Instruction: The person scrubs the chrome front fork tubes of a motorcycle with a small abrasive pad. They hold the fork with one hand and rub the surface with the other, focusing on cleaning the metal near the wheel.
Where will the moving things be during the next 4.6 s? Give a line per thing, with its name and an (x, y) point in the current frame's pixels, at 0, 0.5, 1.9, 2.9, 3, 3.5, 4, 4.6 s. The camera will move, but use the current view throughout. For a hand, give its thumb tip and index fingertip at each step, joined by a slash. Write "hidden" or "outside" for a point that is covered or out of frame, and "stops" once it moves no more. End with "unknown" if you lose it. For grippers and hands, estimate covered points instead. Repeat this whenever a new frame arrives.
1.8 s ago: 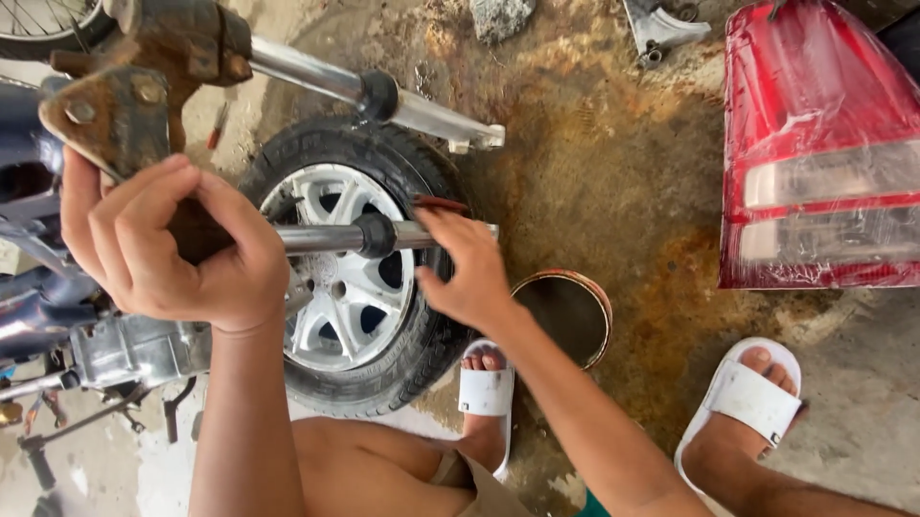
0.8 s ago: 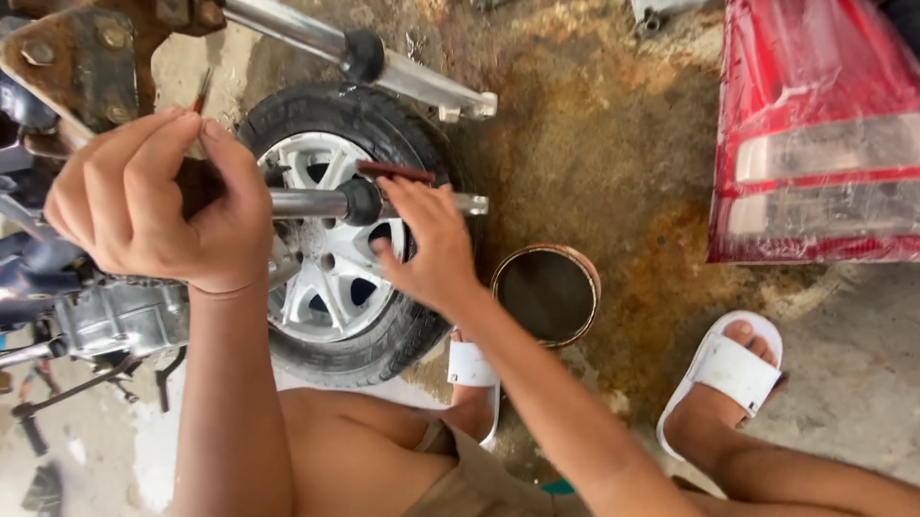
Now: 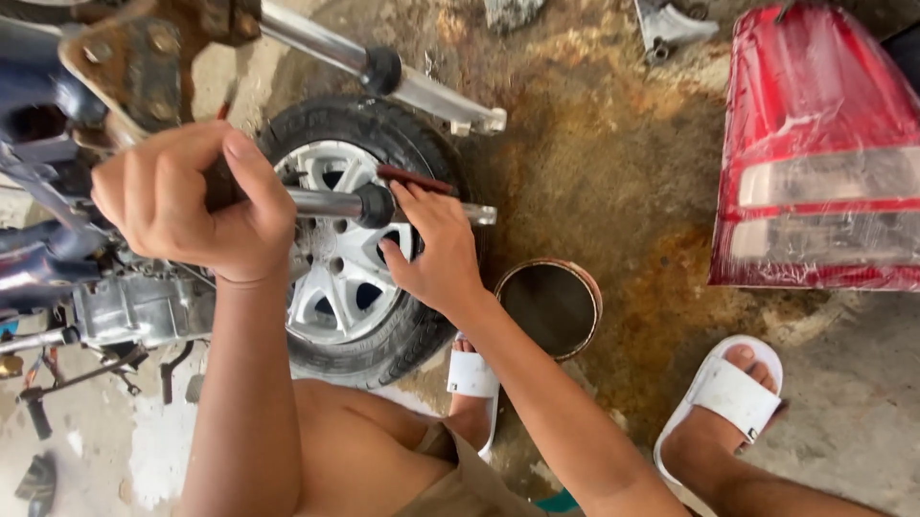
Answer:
folded reddish-brown abrasive pad: (415, 181) (446, 180) (408, 172) (439, 174) (453, 175) (419, 171) (433, 176) (438, 180)
left hand: (215, 132)/(237, 142) (206, 137)/(227, 152) (203, 144)/(224, 158) (196, 154)/(218, 174) (204, 146)/(225, 172) (200, 144)/(222, 168) (189, 145)/(220, 179) (204, 140)/(227, 168)
right hand: (382, 240)/(395, 186) (413, 235)/(426, 182) (394, 220)/(394, 179) (425, 217)/(420, 178) (428, 218)/(431, 175) (402, 219)/(404, 179) (387, 231)/(408, 180) (393, 236)/(414, 185)

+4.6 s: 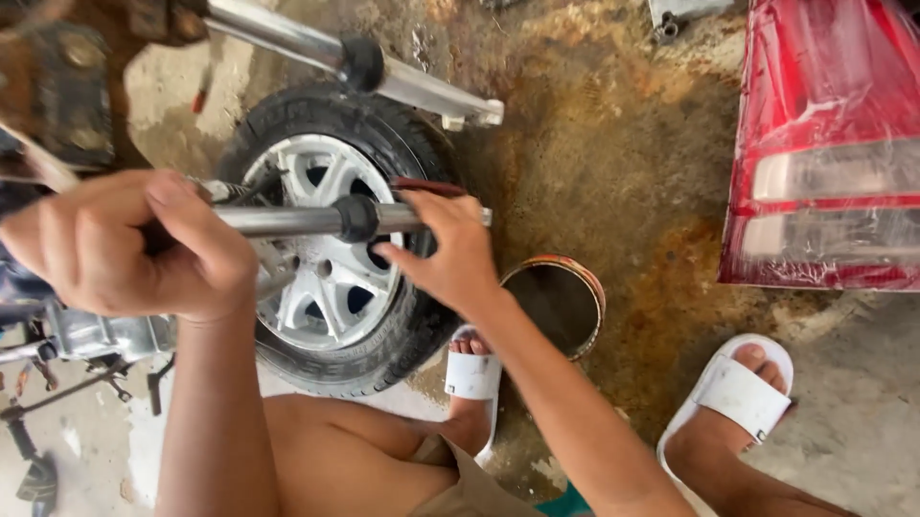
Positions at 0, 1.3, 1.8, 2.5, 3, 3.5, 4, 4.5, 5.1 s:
folded reddish-brown abrasive pad: (428, 188) (432, 187) (529, 140) (504, 165) (443, 176) (402, 184) (407, 193) (393, 207) hidden
left hand: (135, 181)/(172, 206) (133, 159)/(163, 201) (405, 239)/(364, 198) (390, 242)/(373, 176) (388, 253)/(365, 181) (337, 249)/(316, 211) (359, 242)/(340, 208) (371, 234)/(354, 211) (369, 227)/(363, 220)
right hand: (380, 251)/(402, 194) (434, 207)/(427, 184) (558, 122)/(538, 144) (501, 178)/(482, 165) (439, 201)/(434, 194) (400, 209)/(388, 205) (414, 210)/(398, 203) (401, 216)/(375, 205) (377, 198)/(406, 228)

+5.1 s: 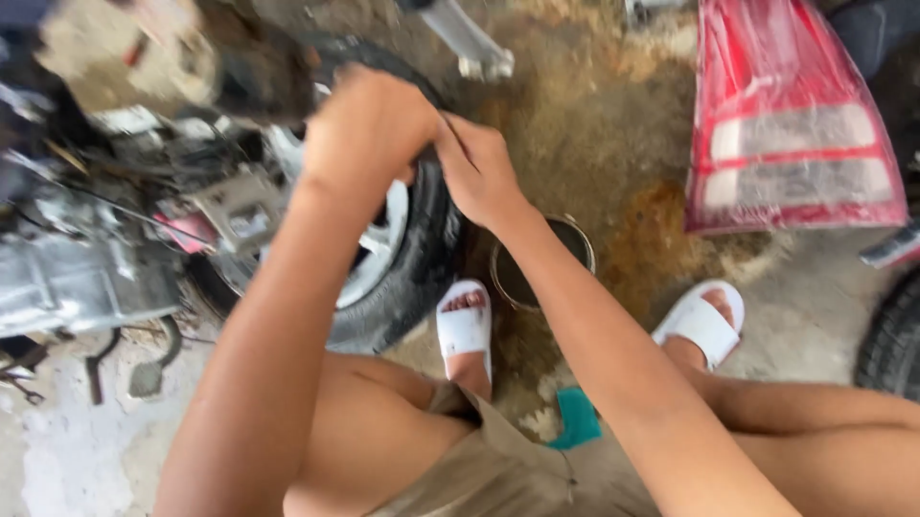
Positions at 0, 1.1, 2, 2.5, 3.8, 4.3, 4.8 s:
folded reddish-brown abrasive pad: hidden hidden (449, 121) (448, 119) (465, 108) (451, 104) (471, 112)
left hand: (396, 167)/(394, 157) (399, 165)/(376, 152) (398, 167)/(386, 152) (398, 165)/(374, 154) (406, 198)/(362, 133) (391, 202)/(362, 135) (398, 199)/(371, 135)
right hand: (432, 119)/(453, 156) (441, 125)/(459, 162) (454, 143)/(438, 114) (448, 135)/(422, 111) (469, 139)/(447, 118) (445, 131)/(417, 113) (476, 123)/(449, 123)

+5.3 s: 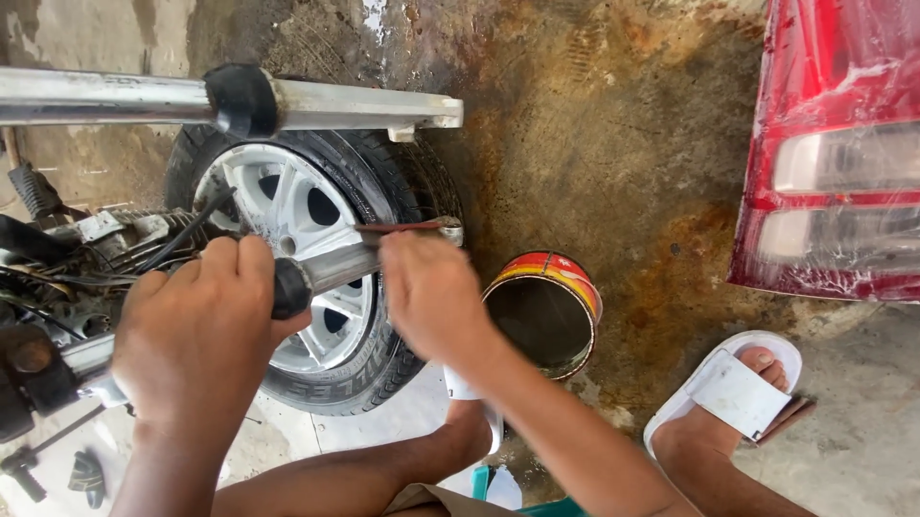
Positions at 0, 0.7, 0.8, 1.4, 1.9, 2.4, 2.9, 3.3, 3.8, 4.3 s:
folded reddish-brown abrasive pad: (402, 228) (457, 177) (465, 178) (337, 239) (347, 228) (321, 228) (331, 232) (352, 220) (375, 229) (488, 167)
left hand: (309, 328)/(242, 291) (309, 333)/(243, 296) (306, 330)/(243, 295) (306, 325)/(244, 294) (305, 332)/(245, 291) (319, 296)/(253, 283) (302, 285)/(265, 285) (306, 285)/(270, 264) (306, 288)/(262, 282) (329, 291)/(253, 287)
right hand: (380, 250)/(382, 242) (477, 152)/(481, 213) (475, 163)/(482, 217) (342, 290)/(331, 246) (363, 238)/(354, 258) (340, 236)/(343, 278) (330, 246)/(327, 238) (364, 220)/(367, 225) (373, 239)/(347, 229) (486, 189)/(480, 175)

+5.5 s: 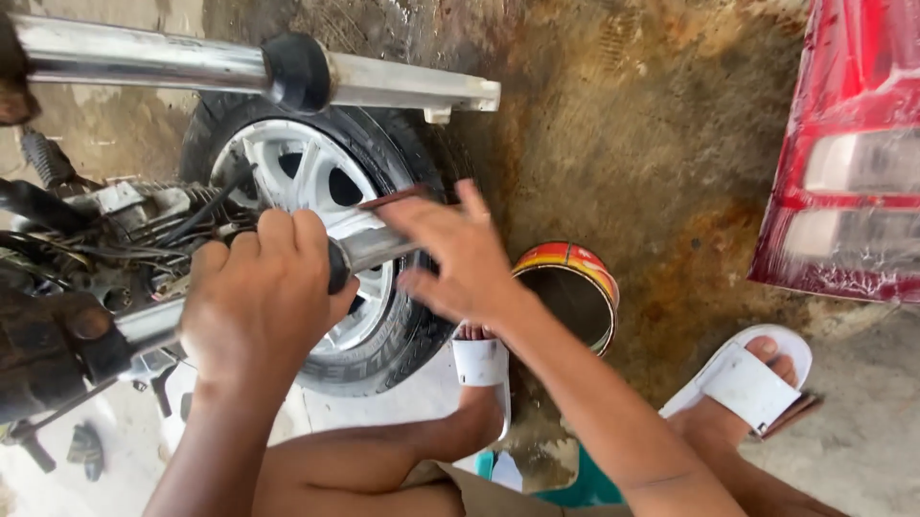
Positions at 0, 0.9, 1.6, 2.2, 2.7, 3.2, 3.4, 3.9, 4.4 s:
folded reddish-brown abrasive pad: (398, 200) (421, 209) (399, 212) (407, 204) (409, 204) (475, 192) (455, 206) (420, 203) (432, 204)
right hand: (405, 281)/(377, 213) (399, 303)/(418, 200) (374, 347)/(390, 213) (375, 312)/(404, 203) (453, 223)/(421, 214) (480, 212)/(464, 183) (472, 257)/(442, 212) (452, 266)/(411, 214) (465, 257)/(419, 208)

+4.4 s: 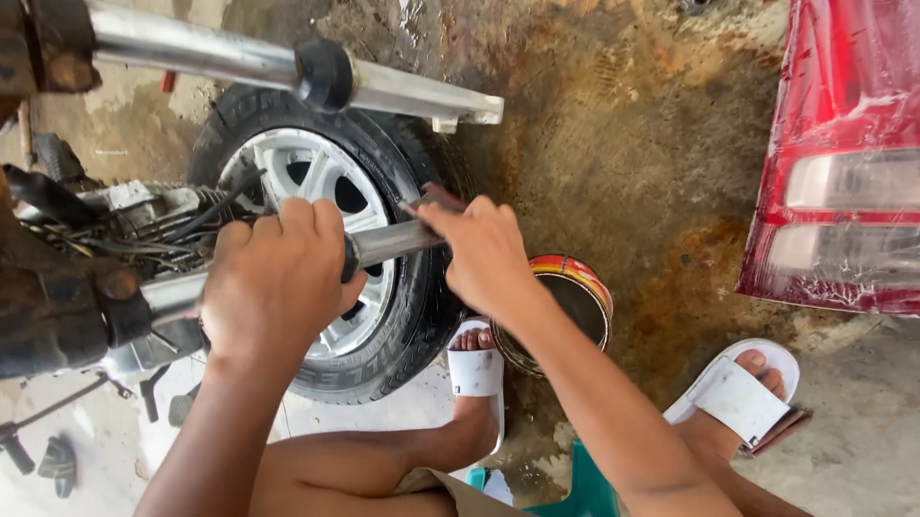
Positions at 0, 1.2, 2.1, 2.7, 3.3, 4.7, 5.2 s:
folded reddish-brown abrasive pad: (436, 204) (470, 202) (452, 205) (526, 188) (498, 189) (448, 207) (457, 201)
left hand: (364, 267)/(305, 255) (367, 265)/(305, 259) (367, 262)/(294, 253) (401, 297)/(374, 221) (432, 283)/(436, 220) (347, 234)/(324, 247) (340, 228)/(319, 251)
right hand: (466, 255)/(423, 207) (472, 275)/(444, 202) (459, 293)/(423, 207) (540, 197)/(515, 179) (516, 211)/(487, 192) (459, 226)/(445, 214) (488, 194)/(457, 202)

